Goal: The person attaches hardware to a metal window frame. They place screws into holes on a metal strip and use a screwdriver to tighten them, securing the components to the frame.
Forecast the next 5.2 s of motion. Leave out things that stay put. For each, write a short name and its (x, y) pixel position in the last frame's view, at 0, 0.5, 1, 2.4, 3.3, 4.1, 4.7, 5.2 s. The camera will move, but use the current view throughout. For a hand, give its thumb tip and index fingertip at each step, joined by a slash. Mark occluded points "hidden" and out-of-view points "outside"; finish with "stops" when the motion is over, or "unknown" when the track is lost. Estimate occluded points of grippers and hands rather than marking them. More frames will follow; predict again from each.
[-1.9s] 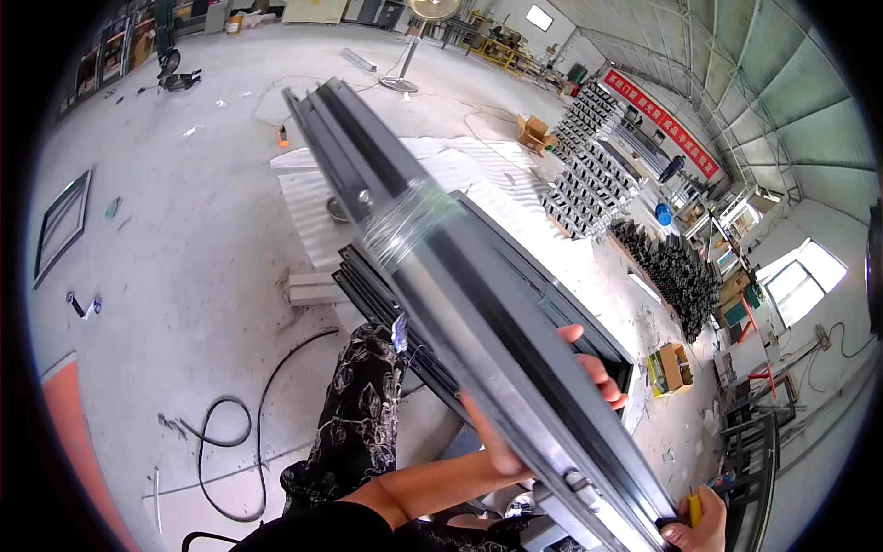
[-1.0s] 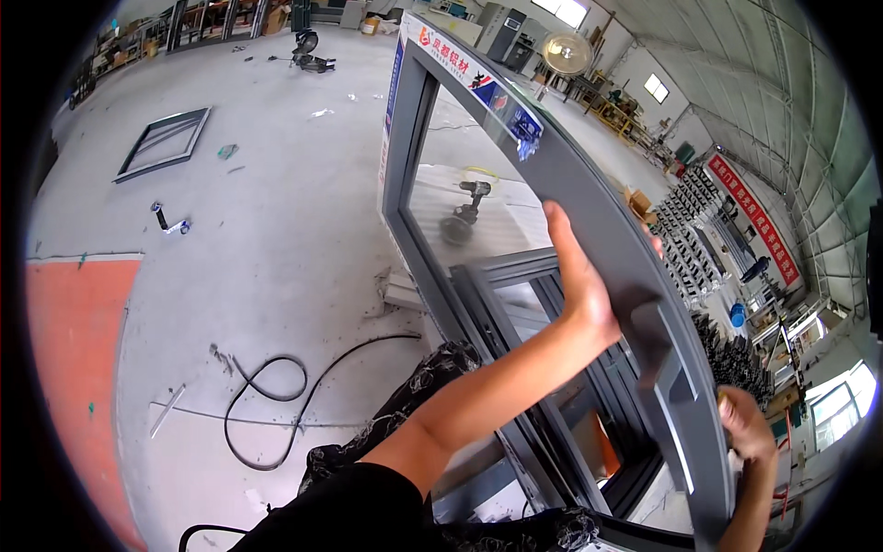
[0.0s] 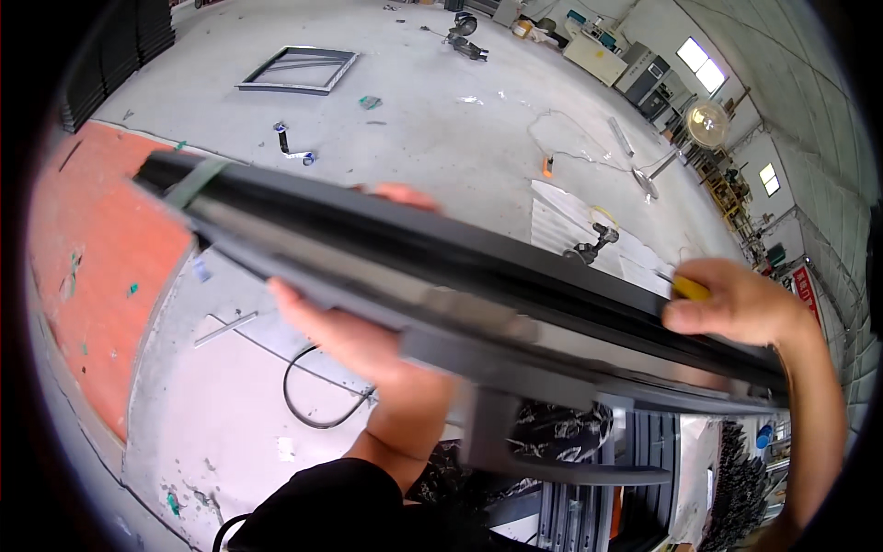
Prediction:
grey window frame with printed labels: (462, 304) (401, 348) (356, 326) (340, 296) (330, 345) (511, 449) stops
grey window frame with green tape: (614, 476) (614, 476) (614, 476) (614, 476) (614, 476) (614, 476) (653, 476) (639, 487)
yellow-handled screwdriver: (688, 287) (413, 252) (447, 233) (629, 463) (640, 500) outside outside outside
left hand: (268, 279)/(357, 198) (179, 417)/(183, 329) (203, 327)/(225, 277) (226, 220)/(253, 215) (220, 271)/(236, 269) (541, 320)/(543, 320) (586, 461)/(604, 458) (578, 466)/(600, 460)
right hand: (657, 321)/(709, 318) (379, 314)/(431, 275) (426, 240)/(450, 239) (622, 454)/(616, 461) (635, 489)/(629, 498) outside outside outside

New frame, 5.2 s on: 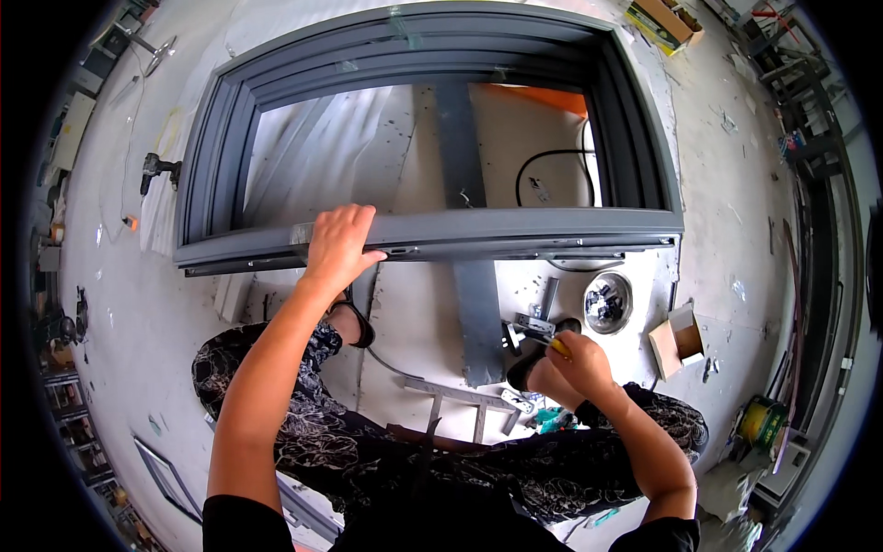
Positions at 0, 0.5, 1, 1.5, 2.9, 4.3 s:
grey window frame with green tape: (428, 138) (445, 145) (448, 164) (439, 174) (428, 146) (428, 146)
yellow-handled screwdriver: (560, 348) (552, 365) (554, 357) (529, 362) (478, 382) (431, 469)
left hand: (378, 252)/(369, 213) (399, 237)/(372, 225) (378, 198)/(357, 222) (389, 247)/(369, 269) (486, 355)/(486, 374) (485, 461)/(463, 462)
right hand: (550, 352)/(560, 347) (549, 369)/(558, 365) (548, 376)/(559, 377) (524, 367)/(536, 372) (600, 317)/(595, 319) (547, 454)/(545, 450)

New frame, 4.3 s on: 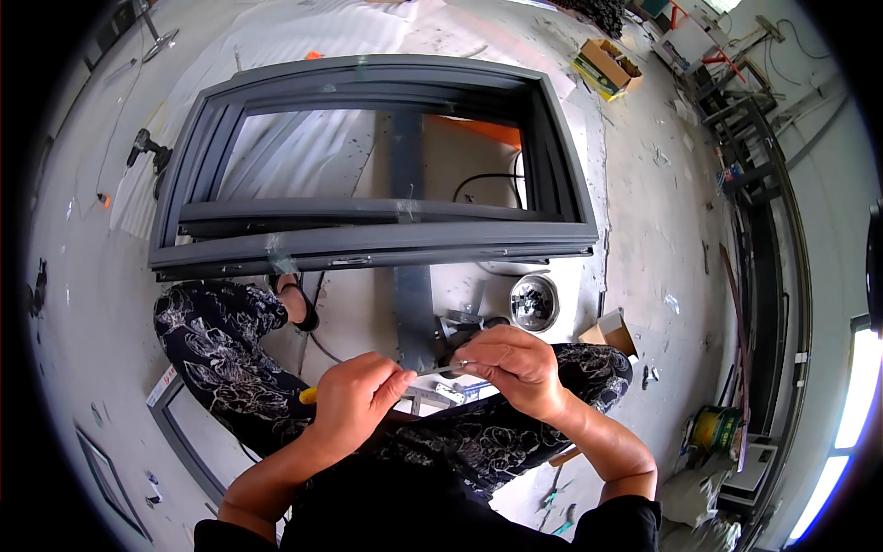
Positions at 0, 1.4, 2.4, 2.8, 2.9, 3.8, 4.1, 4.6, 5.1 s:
yellow-handled screwdriver: (362, 385) (358, 392) (383, 411) (350, 344) (373, 338) (350, 346) (329, 346) (383, 366) (334, 366)
grey metal window handle: hidden hidden hidden (529, 400) (529, 400) (533, 385) (553, 376) (498, 296) (306, 344)
small silver screw: (458, 366) (449, 357) (378, 268) (339, 215) (374, 219) (321, 238) (306, 244) (352, 265) (281, 272)
left hand: (411, 376)/(391, 383) (400, 377)/(389, 396) (390, 361)/(379, 394) (338, 277)/(334, 325) (366, 277)/(358, 324) (334, 289)/(339, 333) (317, 310)/(331, 336) (371, 339)/(402, 351) (308, 331)/(335, 336)
right hand: (468, 369)/(464, 355) (452, 367)/(446, 346) (560, 344)/(556, 322) (522, 426)/(521, 427) (512, 425)/(513, 425) (543, 386)/(533, 386) (550, 374)/(548, 376) (479, 343)/(501, 306) (371, 393)/(371, 349)

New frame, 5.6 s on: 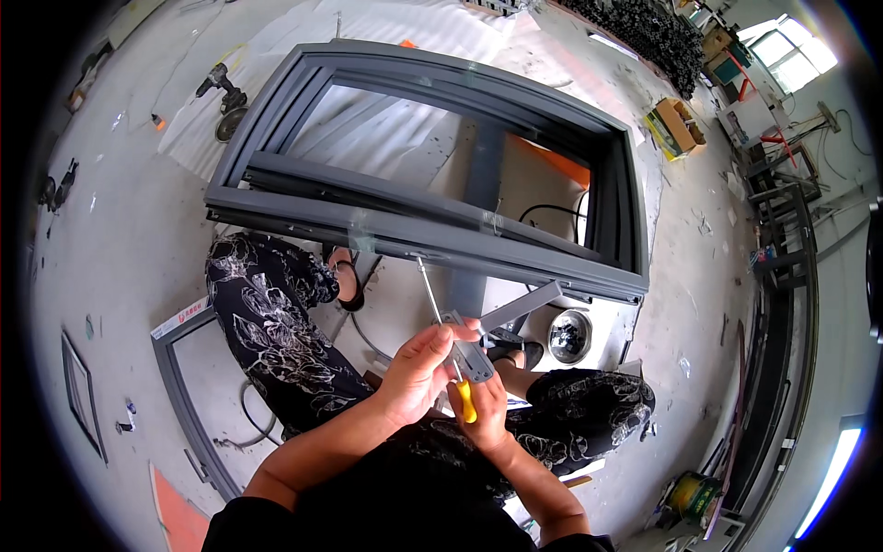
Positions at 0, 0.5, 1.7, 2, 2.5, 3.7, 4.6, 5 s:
grey window frame with green tape: (441, 166) (441, 166) (435, 190) (436, 189) (435, 199) (436, 211) stops
yellow-handled screwdriver: (454, 362) (528, 303) (490, 217) (492, 226) (493, 234) (495, 240) (526, 335) (511, 360)
grey metal window handle: (483, 335) (423, 333) (421, 301) (402, 306) (419, 281) hidden hidden hidden
small silver screw: (419, 261) (507, 199) (445, 140) (446, 144) (448, 149) (450, 152) (502, 251) (473, 280)
left hand: (439, 331)/(467, 336) (403, 322)/(399, 307) (406, 293)/(405, 293) (386, 301)/(385, 300) (399, 274)/(412, 278) (391, 263)/(424, 257) (391, 268)/(420, 264) (394, 274)/(422, 270)
right hand: (447, 387)/(459, 367) (510, 319)/(525, 308) (487, 241)/(498, 235) (489, 248)/(499, 243) (490, 254)/(498, 249) (489, 258)/(499, 256) (513, 349)/(520, 337) (499, 376)/(510, 361)

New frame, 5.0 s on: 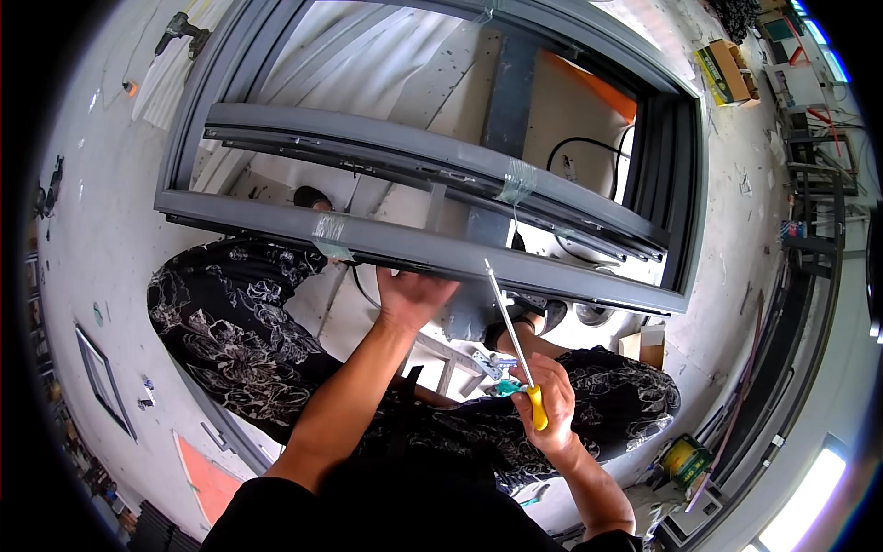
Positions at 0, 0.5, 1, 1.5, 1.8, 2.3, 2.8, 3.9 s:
yellow-handled screwdriver: (526, 373) (513, 380) (506, 371) (508, 353) (513, 332) (506, 352) (500, 349) (510, 352)
small silver screw: (487, 262) (457, 287) (454, 287) hidden hidden hidden hidden hidden
right hand: (510, 390)/(525, 376) (512, 403)/(523, 388) (509, 391)/(518, 380) (508, 385)/(523, 369) (510, 359)/(534, 349) (511, 385)/(518, 353) (497, 373)/(506, 344) (504, 377)/(515, 349)

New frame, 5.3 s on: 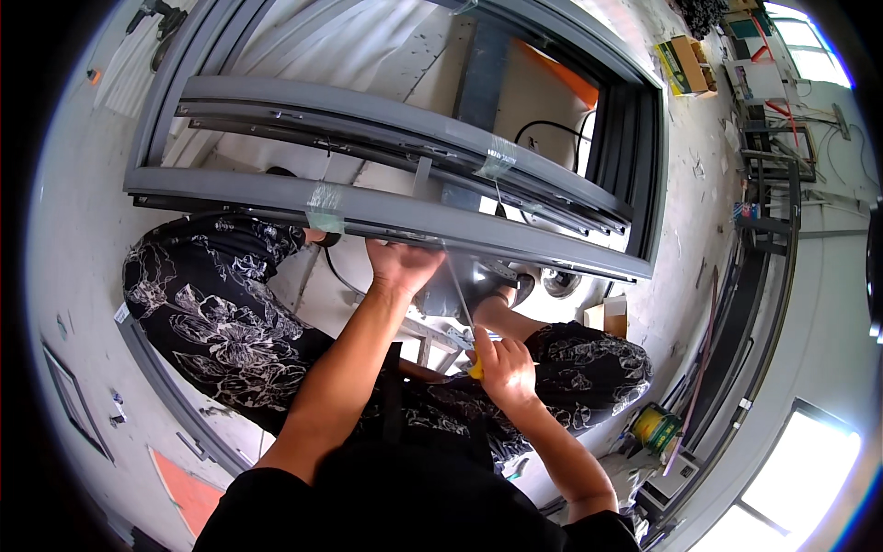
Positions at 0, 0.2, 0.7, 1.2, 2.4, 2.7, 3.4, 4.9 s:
yellow-handled screwdriver: (470, 331) (462, 333) (438, 328) (450, 325) (439, 328) (450, 327) (473, 328) (516, 318)
right hand: (471, 351)/(480, 326) (459, 351)/(470, 327) (429, 351)/(443, 330) (449, 349)/(460, 328) (421, 353)/(445, 322) (433, 350)/(457, 332) (479, 334)/(471, 339) (521, 334)/(529, 327)

